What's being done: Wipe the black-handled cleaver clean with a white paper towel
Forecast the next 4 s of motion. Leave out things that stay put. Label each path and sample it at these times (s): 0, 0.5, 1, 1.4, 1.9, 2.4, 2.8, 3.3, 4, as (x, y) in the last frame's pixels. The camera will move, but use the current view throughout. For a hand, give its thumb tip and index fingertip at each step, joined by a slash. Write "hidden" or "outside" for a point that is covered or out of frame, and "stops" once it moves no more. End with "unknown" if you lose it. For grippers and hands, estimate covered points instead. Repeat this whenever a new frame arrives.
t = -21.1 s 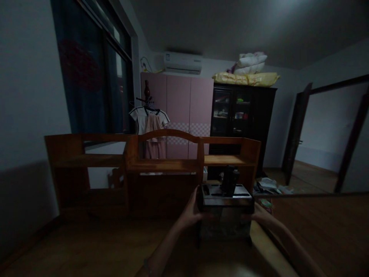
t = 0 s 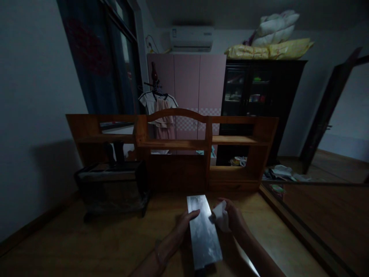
black-handled cleaver: (204, 235) (206, 240) (209, 246) (211, 250) (211, 248) (210, 247) (211, 248) (210, 259) (209, 254)
white paper towel: (221, 216) (221, 215) (221, 214) (221, 214) (226, 208) (223, 208) (223, 209) (209, 208) (202, 204)
right hand: (225, 204)/(221, 200) (224, 209)/(223, 203) (220, 208)/(219, 205) (223, 206)/(221, 208) (232, 197)/(227, 195) (232, 197)/(229, 191) (231, 198)/(228, 191) (197, 215)/(195, 198) (201, 219)/(195, 202)

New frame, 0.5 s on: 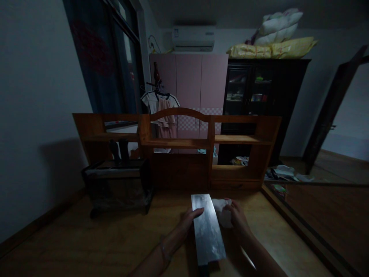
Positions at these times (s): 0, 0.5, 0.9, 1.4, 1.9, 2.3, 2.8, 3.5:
black-handled cleaver: (209, 236) (211, 241) (213, 246) (213, 244) (213, 243) (213, 244) (212, 254) (211, 249)
white paper towel: (223, 212) (223, 212) (223, 211) (228, 205) (225, 206) (225, 207) (211, 205) (205, 201)
right hand: (226, 207)/(225, 201) (222, 206)/(221, 203) (225, 204)/(223, 205) (234, 195)/(229, 193) (234, 195)/(231, 189) (233, 196)/(230, 189) (199, 211)/(197, 195) (204, 215)/(198, 199)

